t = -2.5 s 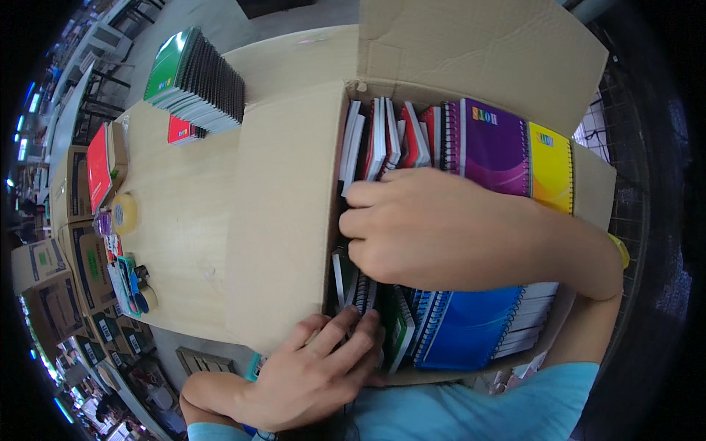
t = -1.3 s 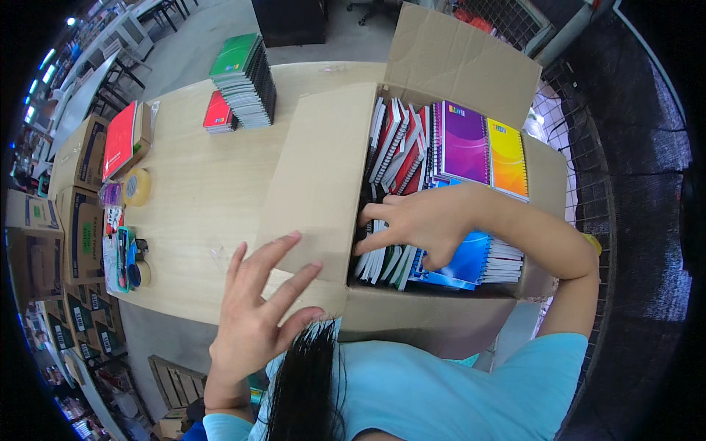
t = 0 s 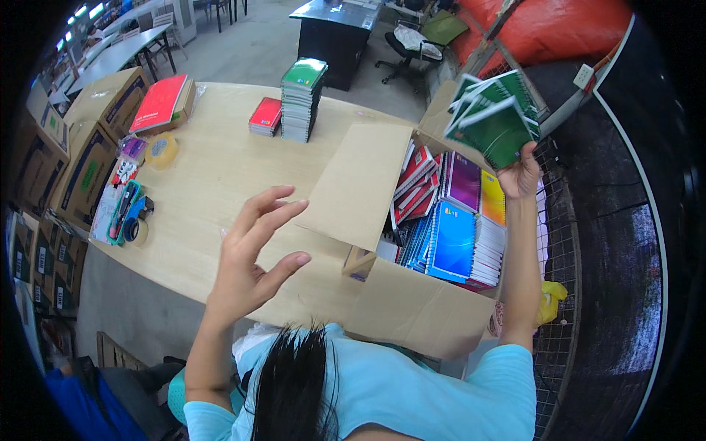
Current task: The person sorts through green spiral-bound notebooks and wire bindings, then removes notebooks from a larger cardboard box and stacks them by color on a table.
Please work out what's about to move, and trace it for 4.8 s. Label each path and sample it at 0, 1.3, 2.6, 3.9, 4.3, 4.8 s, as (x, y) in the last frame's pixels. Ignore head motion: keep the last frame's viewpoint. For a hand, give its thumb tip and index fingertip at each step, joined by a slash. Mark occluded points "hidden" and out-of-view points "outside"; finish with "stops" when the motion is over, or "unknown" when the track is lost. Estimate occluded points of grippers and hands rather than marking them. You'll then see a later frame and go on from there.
bunch of small green spiral notebooks: (493, 118) (229, 234) (229, 246) (226, 111) (292, 42) (302, 62)
left hand: (307, 260)/(302, 205) (237, 254)/(234, 226) (231, 239)/(231, 230) (252, 102)/(267, 89) (296, 44)/(305, 50) (294, 52)/(308, 65)
right hand: (530, 144)/(508, 124) (228, 252)/(259, 219) (242, 250)/(247, 237) (253, 123)/(284, 97) (317, 41)/(326, 47) (326, 60)/(322, 72)

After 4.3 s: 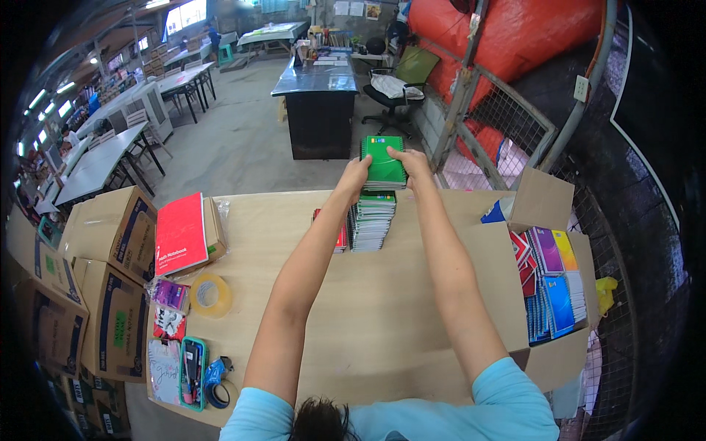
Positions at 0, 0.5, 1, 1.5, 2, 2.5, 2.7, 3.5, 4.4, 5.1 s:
bunch of small green spiral notebooks: (383, 161) (386, 178) stops
bunch of small red spiral notebooks: (523, 261) (523, 261) (523, 261) (523, 261) (523, 261) (523, 261) (522, 274) (505, 276) (524, 254) (515, 249)
left hand: (368, 155)/(372, 158) (364, 163)/(373, 172) (350, 158)/(362, 164) (458, 187)/(439, 161) (521, 244)/(512, 230) (539, 267)/(519, 259) (516, 296)/(519, 244) (506, 257)/(499, 223) (528, 248)/(528, 218) (521, 240)/(517, 220)
right hand: (389, 148)/(394, 151) (390, 163)/(385, 176) (399, 150)/(413, 159) (545, 243)/(544, 230) (560, 272)/(556, 260) (563, 267)/(560, 255) (568, 262)/(567, 248) (567, 260)/(567, 248) (569, 253)/(567, 242) (562, 254)/(559, 241)

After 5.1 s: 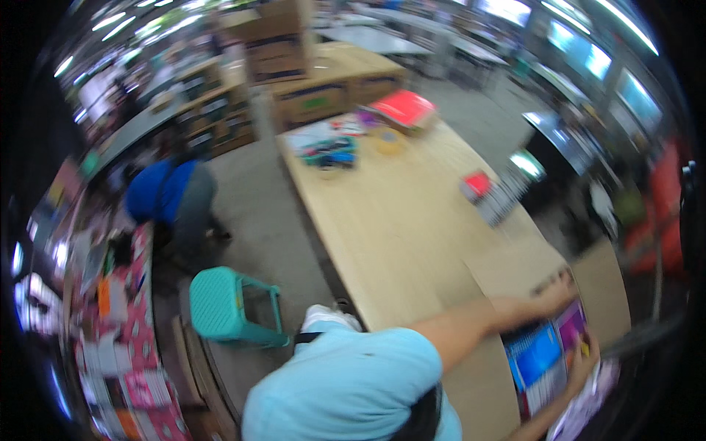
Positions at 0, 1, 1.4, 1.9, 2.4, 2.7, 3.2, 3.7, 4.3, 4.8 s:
bunch of small red spiral notebooks: (555, 295) (548, 201) (402, 217) (397, 235) (393, 233) (394, 240) (407, 228) (400, 242) (400, 248) (399, 239)
small red spiral notebook: hidden hidden (539, 311) (424, 246) (402, 244) (404, 250) hidden hidden hidden hidden
left hand: (564, 299)/(576, 282) (542, 176)/(525, 133) (394, 205)/(394, 193) (403, 230)/(411, 226) (404, 227)/(409, 233) (389, 209)/(405, 230) (388, 245)/(409, 210) (383, 259)/(405, 231) stops
right hand: (578, 337)/(586, 329) (525, 317)/(515, 310) (565, 313)/(566, 310) (436, 257)/(447, 254) (416, 227)/(443, 220) (401, 241)/(414, 248) (391, 245)/(424, 241) (384, 253)/(418, 250) (382, 260)/(416, 255) (407, 245)/(424, 237)

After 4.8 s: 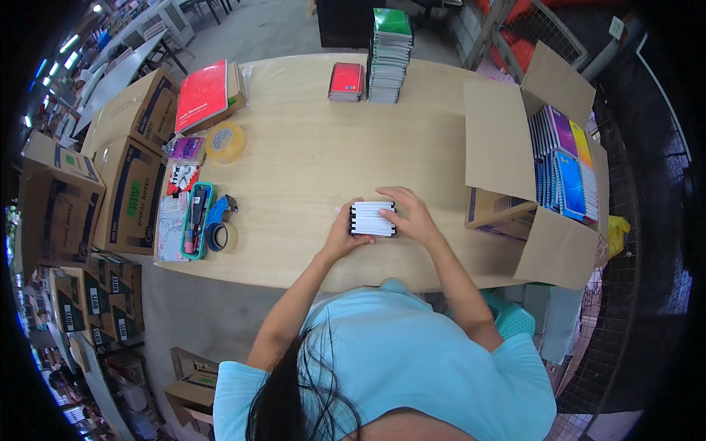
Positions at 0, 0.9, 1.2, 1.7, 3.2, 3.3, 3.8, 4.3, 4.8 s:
bunch of small red spiral notebooks: (373, 218) (379, 209) (370, 208) (383, 209) (378, 217) (379, 219) (372, 197) (349, 110) (354, 62)
left hand: (378, 242)/(362, 202) (366, 227)/(361, 208) (343, 209)/(360, 194) (387, 237)/(361, 191) (371, 234)/(362, 204) (370, 233)/(363, 206) (370, 218)/(354, 181) (343, 115)/(340, 116) (348, 59)/(342, 71)
right hand: (384, 214)/(387, 189) (400, 194)/(404, 175) (390, 223)/(391, 202) (382, 237)/(395, 186) (368, 239)/(384, 206) (373, 240)/(389, 200) (376, 207)/(382, 172) (372, 112)/(367, 116) (369, 68)/(370, 79)

